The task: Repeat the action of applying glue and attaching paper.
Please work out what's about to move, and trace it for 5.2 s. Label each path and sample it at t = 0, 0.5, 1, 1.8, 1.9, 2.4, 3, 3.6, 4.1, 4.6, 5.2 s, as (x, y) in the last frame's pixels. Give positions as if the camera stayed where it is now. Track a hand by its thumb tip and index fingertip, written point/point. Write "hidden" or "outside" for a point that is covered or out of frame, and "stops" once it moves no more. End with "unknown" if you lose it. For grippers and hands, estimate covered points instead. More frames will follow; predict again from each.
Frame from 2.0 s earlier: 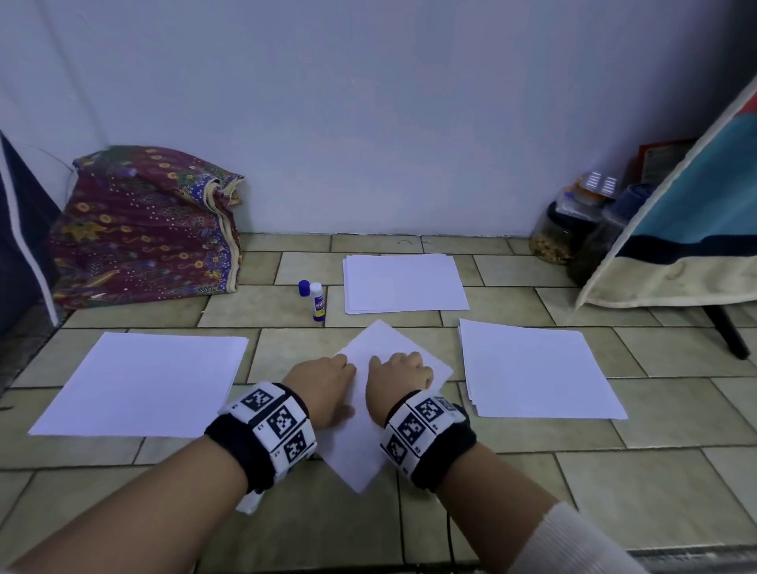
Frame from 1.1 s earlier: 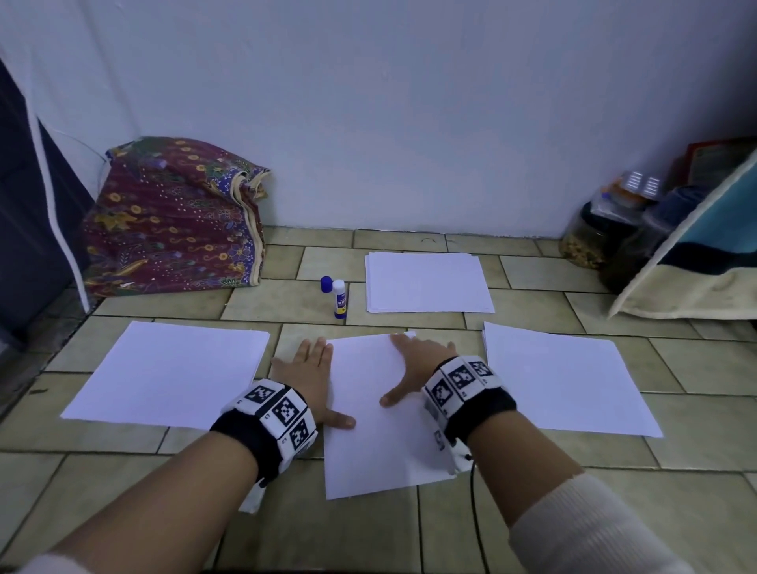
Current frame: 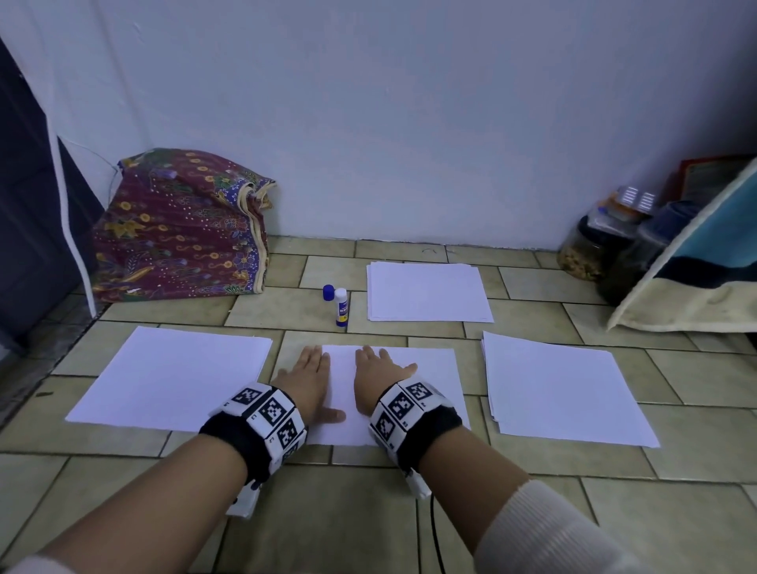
white glued paper sheet: (384, 394) (384, 394) (393, 394) (385, 417) (385, 416) (391, 422) (385, 403) (385, 399) (396, 389) (436, 274) (424, 290)
left hand: (342, 413)/(321, 349) (342, 412)/(322, 347) (358, 394)/(373, 365) (356, 419)/(350, 348) (356, 417)/(348, 348) (364, 405)/(358, 344) (348, 419)/(334, 365) unknown
right hand: (363, 393)/(357, 346) (411, 373)/(412, 344) (419, 397)/(435, 368) (375, 421)/(356, 348) (380, 420)/(372, 349) (409, 406)/(397, 363) (415, 404)/(420, 361) (420, 422)/(436, 347) (445, 414)/(432, 383) (484, 301)/(474, 275) (466, 305)/(454, 293)

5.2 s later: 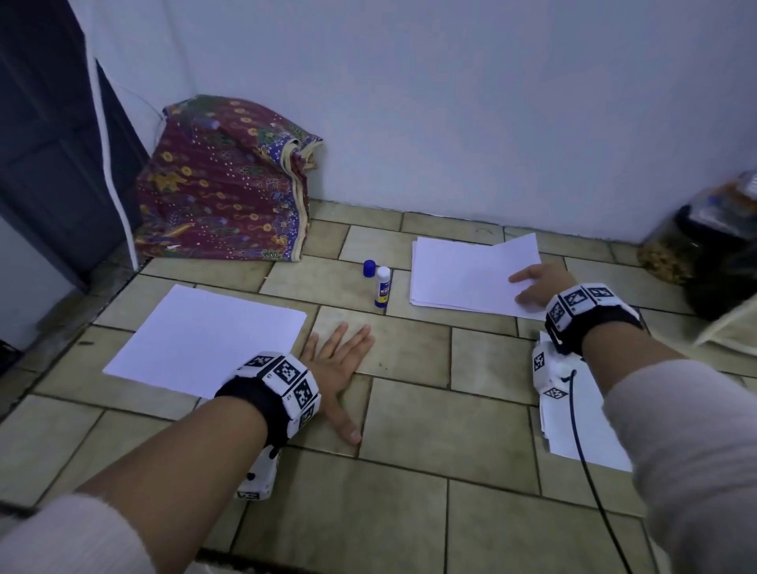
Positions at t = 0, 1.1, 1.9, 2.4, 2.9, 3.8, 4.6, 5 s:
white paper sheet: (209, 341) (209, 341) (209, 341) (273, 354) (372, 380) (373, 380) (384, 384) (388, 387)
blue and white glue stick: (382, 286) (382, 286) (382, 286) (382, 286) (382, 286) (418, 289) (454, 307) (440, 307)
left hand: (357, 445)/(373, 337) (357, 440)/(371, 336) (259, 375)/(242, 322) (360, 366)/(347, 341) (384, 407)/(396, 361) (379, 411)/(391, 346) (416, 392)/(421, 333) (420, 389)/(423, 323)
right hand: (522, 299)/(509, 283) (491, 460)/(555, 370) (494, 463)/(558, 367) (497, 465)/(557, 365) (507, 385)/(546, 349) (405, 284)/(407, 284) (450, 311)/(449, 298) (444, 311)/(437, 301)

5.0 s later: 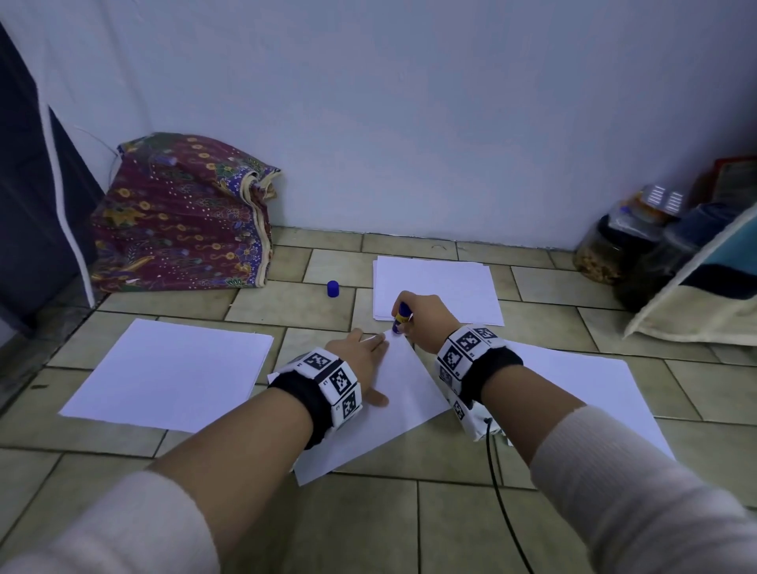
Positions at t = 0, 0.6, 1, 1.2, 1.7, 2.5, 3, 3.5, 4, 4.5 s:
white paper sheet: (357, 400) (359, 402) (359, 403) (364, 409) (380, 414) (376, 411) (375, 410) (377, 410) (370, 418) (369, 420)
blue and white glue stick: (401, 320) (430, 365) (450, 391) (463, 345) (420, 326) (394, 334) (438, 390) (472, 405) (443, 333) (402, 331)
left hand: (387, 399)/(387, 336) (387, 401)/(386, 338) (386, 400)/(385, 336) (382, 405)/(380, 345) (386, 407)/(377, 354) (378, 402)/(373, 344) (378, 404)/(371, 345) (381, 404)/(370, 348) (388, 410)/(388, 361) (386, 409)/(388, 358)
right hand: (405, 323)/(397, 315) (432, 366)/(423, 356) (453, 393)/(443, 385) (457, 352)/(457, 343) (412, 329)/(419, 316) (398, 333)/(392, 321) (438, 392)/(430, 379) (471, 412)/(464, 401) (435, 334)/(442, 326) (406, 333)/(402, 322)

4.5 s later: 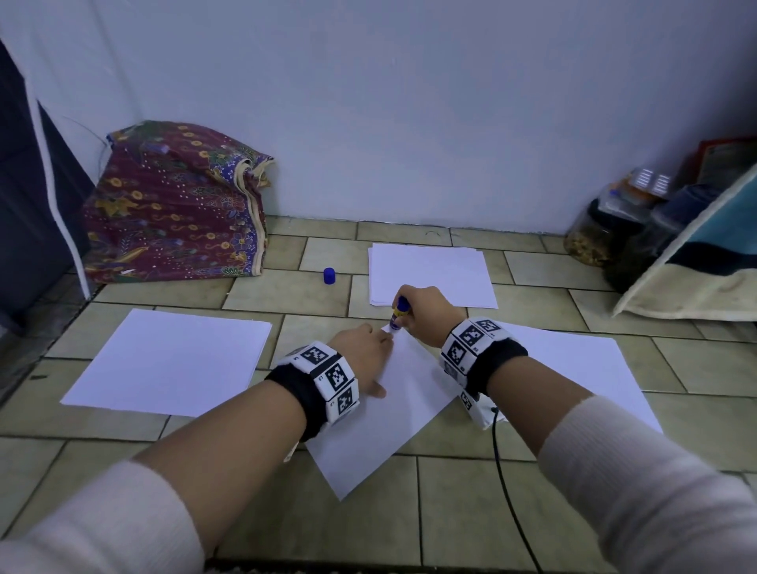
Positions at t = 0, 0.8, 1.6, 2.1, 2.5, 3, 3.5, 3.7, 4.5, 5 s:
white paper sheet: (369, 400) (371, 398) (398, 394) (400, 393) (397, 391) (396, 391) (398, 383) (400, 378) stops
blue and white glue stick: (399, 315) (454, 371) (402, 311) (386, 313) (424, 345) (478, 386) (459, 307) (397, 298) (338, 293) (338, 292)
left hand: (385, 390)/(385, 341) (387, 391)/(410, 350) (382, 387)/(368, 334) (380, 387)/(369, 324) (381, 387)/(370, 325) (374, 381)/(368, 328) (357, 390)/(346, 342) (354, 389)/(345, 342) (348, 401)/(339, 335) (347, 415)/(339, 334)
right hand: (403, 317)/(398, 307) (455, 366)/(448, 360) (396, 317)/(398, 308) (384, 318)/(384, 307) (419, 350)/(417, 338) (482, 386)/(470, 378) (461, 295)/(456, 301) (399, 294)/(391, 293) (338, 302)/(348, 280) (487, 389)/(520, 329)

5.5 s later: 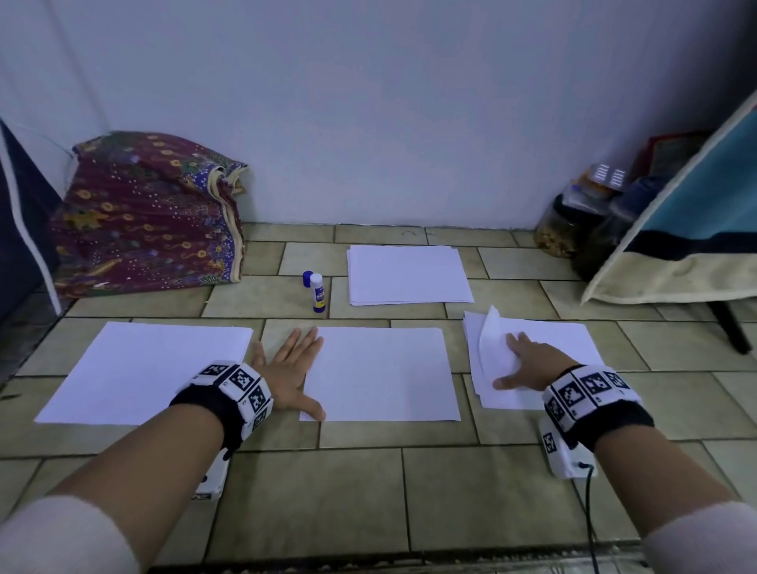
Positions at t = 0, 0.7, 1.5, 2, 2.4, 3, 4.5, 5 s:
white paper sheet: (544, 361) (543, 362) (517, 342) (387, 366) stops
left hand: (334, 413)/(322, 335) (333, 413)/(321, 335) (336, 418)/(322, 336) (333, 418)/(320, 336) (330, 421)/(318, 337) (325, 417)/(316, 338) (329, 425)/(306, 333) (308, 419)/(303, 331)
right hand: (489, 376)/(512, 326) (470, 396)/(489, 327) (461, 329)/(454, 295) (352, 364)/(353, 338) (353, 368)/(354, 350) (353, 372)/(351, 357) (333, 385)/(344, 360) (336, 384)/(346, 364)

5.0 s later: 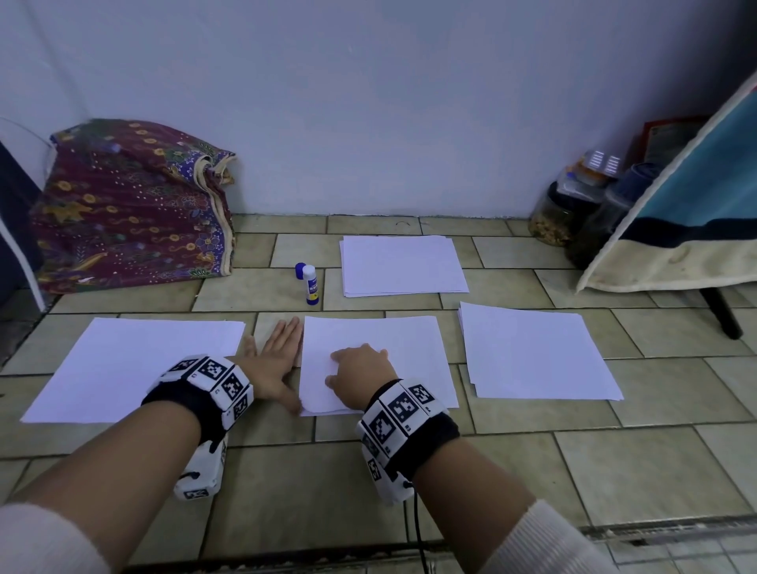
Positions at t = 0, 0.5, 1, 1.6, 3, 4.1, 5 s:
white paper sheet: (377, 362) (376, 364) (378, 364) (376, 365) (377, 385) (372, 365) (372, 364)
left hand: (303, 412)/(297, 324) (328, 388)/(309, 318) (312, 413)/(306, 323) (313, 412)/(305, 323) (335, 390)/(323, 324) (334, 394)/(311, 324) (334, 391)/(307, 330)
right hand: (331, 377)/(340, 356) (342, 396)/(342, 357) (329, 367)/(322, 323) (395, 374)/(412, 318) (341, 387)/(344, 319) (337, 384)/(327, 326) (403, 365)/(423, 327)

